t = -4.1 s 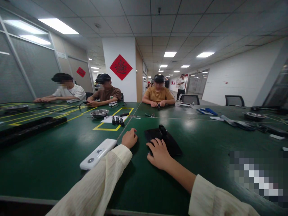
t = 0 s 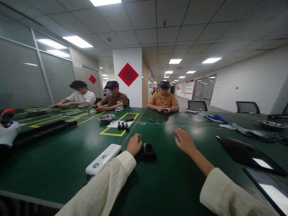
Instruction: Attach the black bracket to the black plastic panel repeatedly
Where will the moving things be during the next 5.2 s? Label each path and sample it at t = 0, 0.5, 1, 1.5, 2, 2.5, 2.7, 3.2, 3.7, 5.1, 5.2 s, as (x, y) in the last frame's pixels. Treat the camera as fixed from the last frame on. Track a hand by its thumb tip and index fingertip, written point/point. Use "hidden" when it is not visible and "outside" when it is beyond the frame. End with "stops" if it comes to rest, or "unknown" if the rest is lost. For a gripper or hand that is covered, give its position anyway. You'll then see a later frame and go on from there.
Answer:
glossy black plastic panel: (248, 155) (247, 154) (241, 145) (236, 136) (182, 138) (176, 162) stops
left hand: (139, 142)/(141, 138) (140, 143)/(142, 138) (141, 144)/(142, 139) (142, 138)/(143, 139) (143, 138)/(145, 140) (144, 142)/(145, 141) (145, 142)/(146, 142) (146, 144)/(147, 144) (146, 143)/(148, 144) (137, 136)/(139, 135) (136, 136)/(138, 135)
right hand: (178, 140)/(175, 132) (223, 143)/(238, 146) unknown

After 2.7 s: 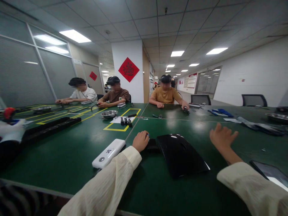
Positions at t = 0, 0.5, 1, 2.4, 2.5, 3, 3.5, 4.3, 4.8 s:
small black bracket: (152, 146) (152, 146) (152, 146) (151, 145) (151, 145) (160, 144) (185, 136) (179, 137) (180, 137)
left hand: (148, 135)/(149, 136) (149, 137)/(150, 137) (149, 137)/(151, 138) (140, 130)/(141, 129) (139, 130)/(140, 129) (139, 131)/(142, 130) (142, 132)/(145, 133) (144, 136)/(147, 136) (145, 137)/(147, 137)

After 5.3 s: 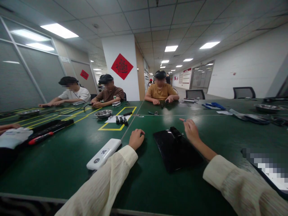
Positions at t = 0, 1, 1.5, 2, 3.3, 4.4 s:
glossy black plastic panel: (176, 149) (175, 152) (176, 152) (176, 151) (172, 138) (163, 140)
left hand: (142, 136)/(144, 135) (155, 134)/(160, 133) (158, 136)/(162, 139) (154, 132)/(155, 137) (152, 131)/(153, 139) (156, 136)/(154, 142)

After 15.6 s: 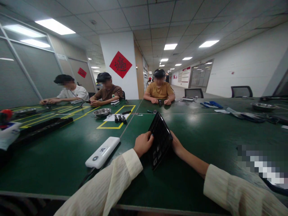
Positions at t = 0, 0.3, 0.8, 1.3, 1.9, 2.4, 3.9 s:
right hand: (167, 133)/(163, 131) (167, 133)/(163, 131) (167, 133)/(163, 130) (167, 133)/(163, 130) (167, 133)/(163, 130) (166, 134)/(163, 131) (166, 136)/(165, 137)

